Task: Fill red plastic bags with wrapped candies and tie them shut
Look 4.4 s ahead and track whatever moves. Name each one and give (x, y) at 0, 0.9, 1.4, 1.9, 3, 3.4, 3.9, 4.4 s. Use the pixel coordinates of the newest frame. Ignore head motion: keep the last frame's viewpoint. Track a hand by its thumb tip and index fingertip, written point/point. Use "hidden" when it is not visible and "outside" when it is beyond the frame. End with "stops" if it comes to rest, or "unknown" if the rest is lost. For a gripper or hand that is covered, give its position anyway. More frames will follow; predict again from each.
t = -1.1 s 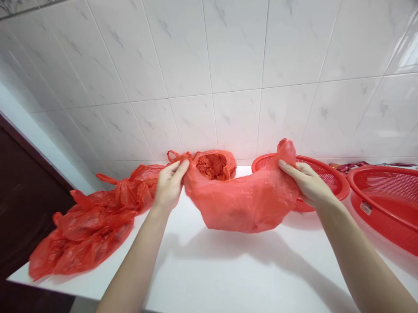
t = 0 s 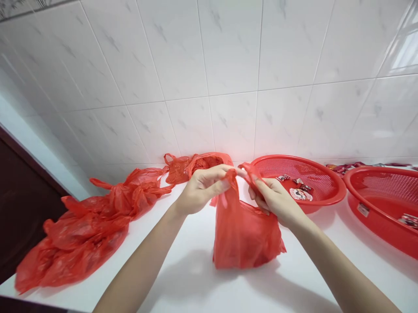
filled red plastic bag: (245, 233) (247, 225) (233, 227) (235, 223) (232, 220) (230, 220) (255, 238) (258, 232)
left hand: (236, 180)/(236, 187) (245, 179)/(236, 202) (236, 176)/(238, 195) (217, 189)/(215, 188) (229, 177)/(236, 172) (222, 174)/(226, 170) (247, 177)/(258, 176) (262, 192)/(277, 169)
right hand: (249, 174)/(256, 199) (254, 194)/(245, 190) (245, 194)/(241, 197) (259, 216)/(271, 228) (262, 251)/(258, 240) (256, 224)/(259, 230) (262, 185)/(256, 188) (260, 182)/(262, 174)

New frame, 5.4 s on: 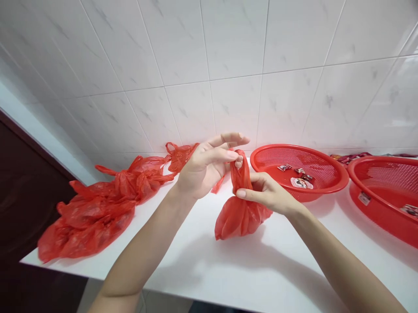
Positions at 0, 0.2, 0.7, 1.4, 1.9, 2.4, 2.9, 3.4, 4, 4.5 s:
filled red plastic bag: (240, 214) (243, 215) (172, 197) (106, 199) stops
crumpled red plastic bag: hidden hidden hidden hidden hidden hidden hidden hidden (206, 164) (251, 207)
left hand: (235, 155)/(241, 140) (227, 155)/(235, 139) (109, 122)/(120, 107) (98, 159)/(90, 153) (178, 144)/(182, 142) (219, 160)/(211, 151) (209, 166)/(208, 156) (205, 160)/(205, 160) (196, 139)/(196, 150) (252, 180)/(248, 194)
right hand: (236, 193)/(241, 199) (230, 198)/(247, 200) (234, 193)/(229, 180) (245, 221)/(243, 221) (250, 237)/(249, 243) (253, 238)/(249, 241) (255, 239)/(251, 244) (255, 238)/(250, 243) (254, 238)/(251, 243) (257, 217)/(249, 195)

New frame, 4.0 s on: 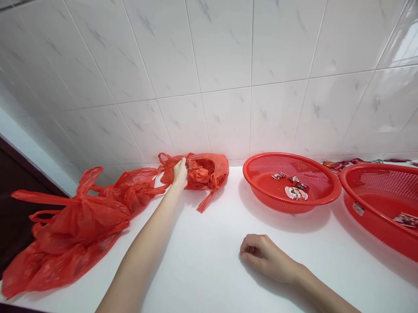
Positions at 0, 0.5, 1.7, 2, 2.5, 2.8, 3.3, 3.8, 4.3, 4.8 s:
crumpled red plastic bag: (198, 176) (242, 224) (232, 224) (229, 226) (241, 224) (245, 214) (239, 224) (232, 227) (238, 235) (249, 233)
left hand: (187, 151)/(187, 162) (241, 195)/(239, 209) (231, 235)/(217, 233) (229, 255)/(220, 251) (246, 259)/(224, 255) (235, 218)/(215, 227) (221, 244)/(222, 215) (201, 234)/(209, 231) (205, 245)/(217, 237) (215, 234)/(214, 240)
right hand: (248, 258)/(244, 264) (248, 236)/(241, 210) (253, 235)/(246, 219) (263, 224)/(253, 211) (263, 223)/(255, 220) (276, 224)/(265, 201) (284, 210)/(274, 204) (250, 229)/(249, 238) (259, 246)/(253, 233) (270, 254)/(265, 235)

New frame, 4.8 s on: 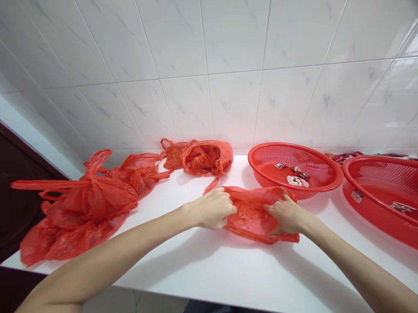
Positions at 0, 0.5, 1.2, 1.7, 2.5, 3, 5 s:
crumpled red plastic bag: (253, 215) (262, 213) (273, 213) (266, 220) (259, 214) (257, 214) (257, 218)
small red plastic colander: (295, 170) (295, 170) (293, 169) (282, 159) (290, 138) (294, 142) (291, 163)
small wrapped candies: (295, 170) (295, 170) (295, 170) (285, 152) (258, 177) (252, 192) (248, 210)
round cartoon-printed candy packet: (297, 182) (297, 182) (297, 181) (291, 162) (268, 178) (265, 189) (255, 210)
left hand: (223, 214)/(221, 219) (213, 199)/(226, 200) (246, 204)/(248, 190) (229, 199)/(240, 202) (225, 192)/(238, 181) (223, 189)/(237, 177) (232, 203)/(239, 201)
right hand: (272, 233)/(267, 218) (280, 211)/(274, 209) (291, 184)/(276, 194) (289, 195)/(295, 200) (291, 192)/(308, 204) (293, 194)/(302, 206) (264, 213)/(259, 212)

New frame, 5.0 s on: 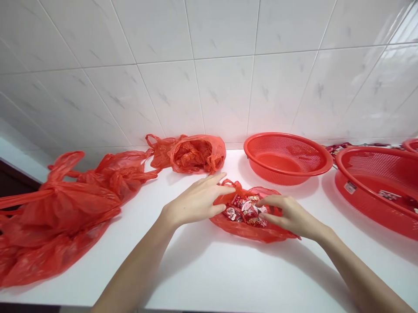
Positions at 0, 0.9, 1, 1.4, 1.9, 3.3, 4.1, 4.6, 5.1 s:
crumpled red plastic bag: (253, 219) (245, 216) stops
small wrapped candies: (243, 211) (239, 214) (240, 212) (234, 213) stops
round cartoon-printed candy packet: (251, 210) (245, 205) (245, 202) (249, 182) (251, 195) (251, 197) (252, 198) (257, 194) (259, 194)
left hand: (226, 205)/(233, 202) (228, 210)/(233, 208) (240, 206)/(244, 204) (249, 185)/(245, 182) (252, 188)/(249, 191) (252, 193)/(242, 198) (251, 193)/(243, 200) (251, 194)/(250, 192) (259, 207)/(263, 194)
right hand: (260, 213)/(254, 212) (251, 215)/(238, 189) (249, 212)/(240, 186) (254, 200)/(253, 176) (257, 198)/(254, 207) (258, 197)/(258, 206) (257, 199)/(259, 208) (262, 193)/(262, 200) (265, 191)/(262, 197)

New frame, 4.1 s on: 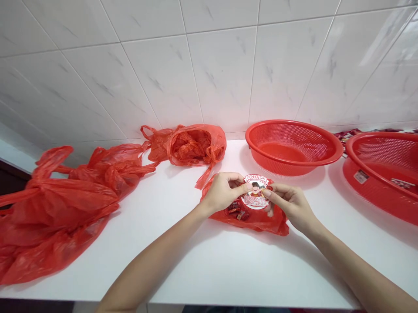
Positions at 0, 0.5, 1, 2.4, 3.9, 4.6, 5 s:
round cartoon-printed candy packet: (255, 191) (261, 186) (264, 186) (261, 190) (260, 191) (263, 189) (260, 185)
left hand: (255, 186)/(246, 193) (255, 187)/(254, 185) (264, 200)/(268, 186) (267, 189)/(266, 193) (264, 183)/(256, 195) (267, 190)/(269, 193) (265, 185)/(265, 194)
right hand: (262, 192)/(263, 201) (268, 185)/(267, 193) (271, 184)/(267, 190) (262, 195)/(258, 195) (263, 196)/(258, 200) (266, 192)/(265, 199) (265, 194)/(265, 203)

